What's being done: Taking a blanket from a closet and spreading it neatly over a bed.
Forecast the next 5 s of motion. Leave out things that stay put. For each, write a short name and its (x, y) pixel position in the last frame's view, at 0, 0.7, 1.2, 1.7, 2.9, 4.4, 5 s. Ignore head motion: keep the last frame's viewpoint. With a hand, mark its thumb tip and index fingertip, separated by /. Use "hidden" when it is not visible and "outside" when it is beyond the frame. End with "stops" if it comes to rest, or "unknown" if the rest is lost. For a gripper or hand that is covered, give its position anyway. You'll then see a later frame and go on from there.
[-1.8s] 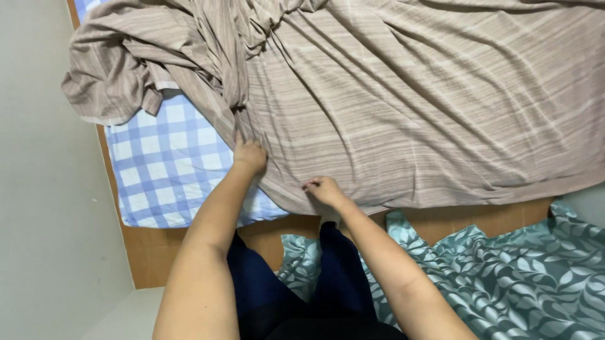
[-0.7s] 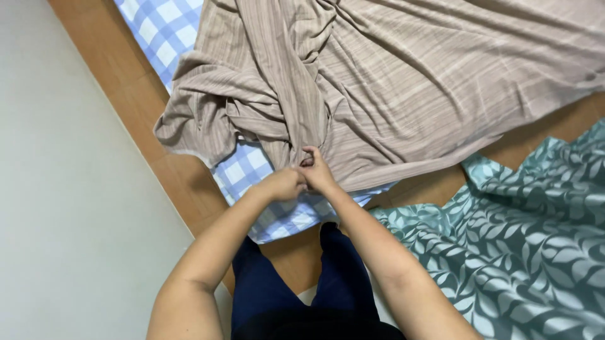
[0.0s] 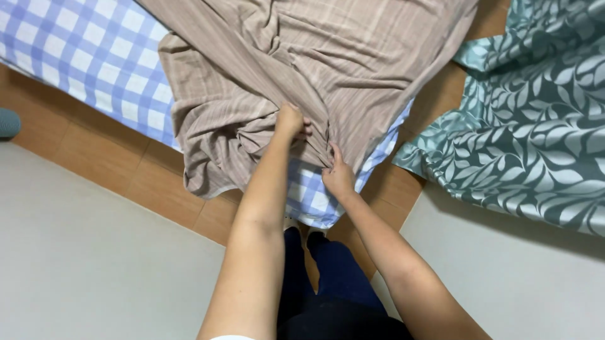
beige striped blanket: (312, 66) (294, 47) (266, 44) (275, 65) (275, 74) (231, 14) (231, 14)
left hand: (306, 117)/(305, 119) outside (228, 114)/(250, 97) (245, 113)/(244, 109) (219, 147)/(225, 147) outside outside
right hand: (327, 170)/(332, 143) (361, 167)/(362, 162) (294, 153)/(290, 139) (303, 169)/(307, 155) (285, 187)/(286, 184) outside outside

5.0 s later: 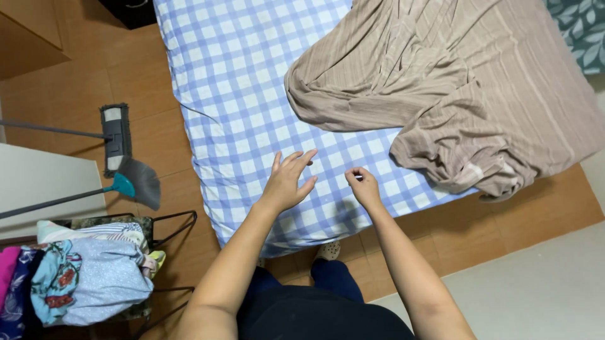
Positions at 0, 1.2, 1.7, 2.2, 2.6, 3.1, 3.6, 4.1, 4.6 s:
beige striped blanket: (454, 85) (419, 81) (385, 83) (356, 79) (354, 100) (353, 109) (348, 131) (346, 134) (333, 122)
left hand: (315, 178)/(315, 149) (325, 127)/(330, 115) (279, 147)/(285, 150) (303, 122)/(310, 111) (254, 158)/(259, 162) (292, 159)/(307, 137) (244, 183)/(247, 190) (238, 161)/(246, 167) (212, 122)/(219, 125)
right hand: (346, 172)/(347, 174) (327, 163)/(325, 159) (331, 136)/(337, 143) (311, 156)/(316, 153) (328, 156)/(323, 157) (256, 176)/(257, 173) (330, 203)/(337, 208) (289, 231)/(288, 236) (240, 178)/(234, 182)

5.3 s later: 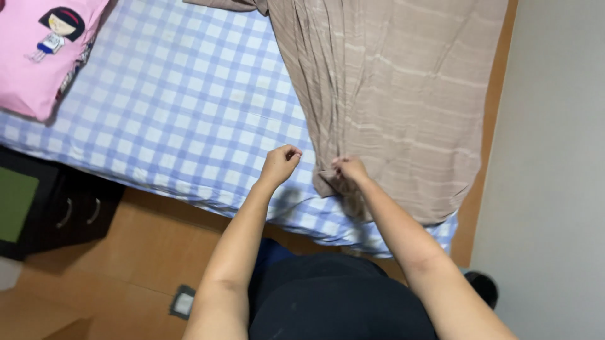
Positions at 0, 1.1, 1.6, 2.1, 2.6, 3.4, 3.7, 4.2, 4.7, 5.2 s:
beige striped blanket: (397, 94) (355, 68) (308, 56) (252, 46) (191, 39) (163, 35) (138, 34) (173, 59) (116, 43) (114, 57)
left hand: (298, 155)/(298, 153) (241, 117)/(247, 118) (201, 76)/(204, 71) (168, 117)/(178, 120) (116, 70)/(119, 68) (56, 69)/(59, 60) (62, 106)/(70, 101) (115, 90)/(117, 89) (24, 111)/(30, 108) (15, 68)/(25, 75)
right hand: (335, 160)/(332, 163) (278, 118)/(278, 114) (259, 147)/(257, 146) (185, 94)/(187, 96) (171, 83)/(174, 84) (160, 60)/(169, 46) (93, 109)/(77, 94) (104, 120)/(103, 119) (66, 78)/(74, 84) (56, 75)/(54, 69)

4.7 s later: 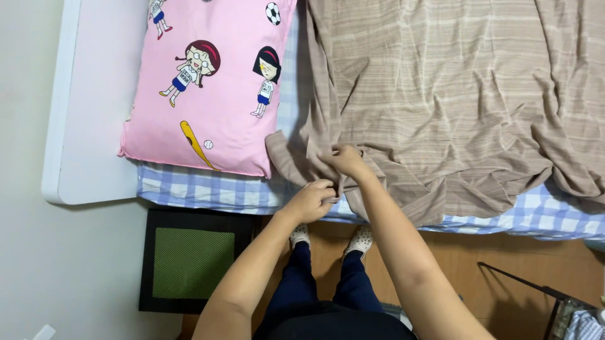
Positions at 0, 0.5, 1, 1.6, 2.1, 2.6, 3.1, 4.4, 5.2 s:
beige striped blanket: (449, 104) (436, 120) (409, 128) (409, 137) (402, 135) (414, 133) (465, 132) (509, 126) (538, 132)
left hand: (329, 198)/(332, 193) (286, 148)/(288, 152) (333, 192)/(343, 175) (356, 201)/(358, 196) (443, 211)/(441, 210) (438, 204)/(439, 198) (465, 227)/(462, 224) (566, 206)/(564, 186) outside
right hand: (331, 146)/(329, 149) (335, 148)/(329, 141) (413, 192)/(421, 180) (402, 199)/(402, 195) (459, 205)/(456, 204) (506, 180)/(505, 180) (554, 223)/(546, 224) outside outside

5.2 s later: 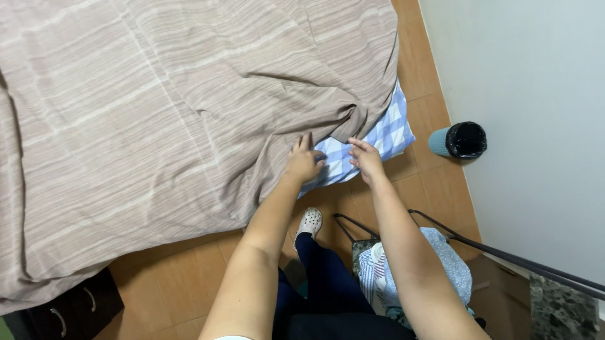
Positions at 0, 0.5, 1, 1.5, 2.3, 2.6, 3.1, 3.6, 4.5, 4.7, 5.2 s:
beige striped blanket: (180, 118) (175, 103) (166, 67) (277, 74) (341, 101) (362, 115) (344, 112) (363, 115) (346, 119) (343, 123) (306, 110)
left hand: (322, 163)/(322, 151) (292, 144)/(291, 160) (345, 108)/(342, 99) (412, 61)/(405, 68) (418, 121)/(414, 109) (415, 148)/(414, 141) (395, 167)/(388, 166) (423, 135)/(416, 129) (379, 184)/(367, 186) (382, 167)/(375, 169) (407, 104)/(400, 106)
right hand: (352, 145)/(350, 137) (365, 130)/(365, 126) (377, 80)/(375, 81) (410, 57)/(408, 75) (478, 53)/(476, 48) (474, 110)/(483, 106) (476, 137)/(482, 131) (429, 137)/(421, 120) (442, 143)/(420, 147) (437, 159)/(426, 166) (430, 89)/(420, 92)

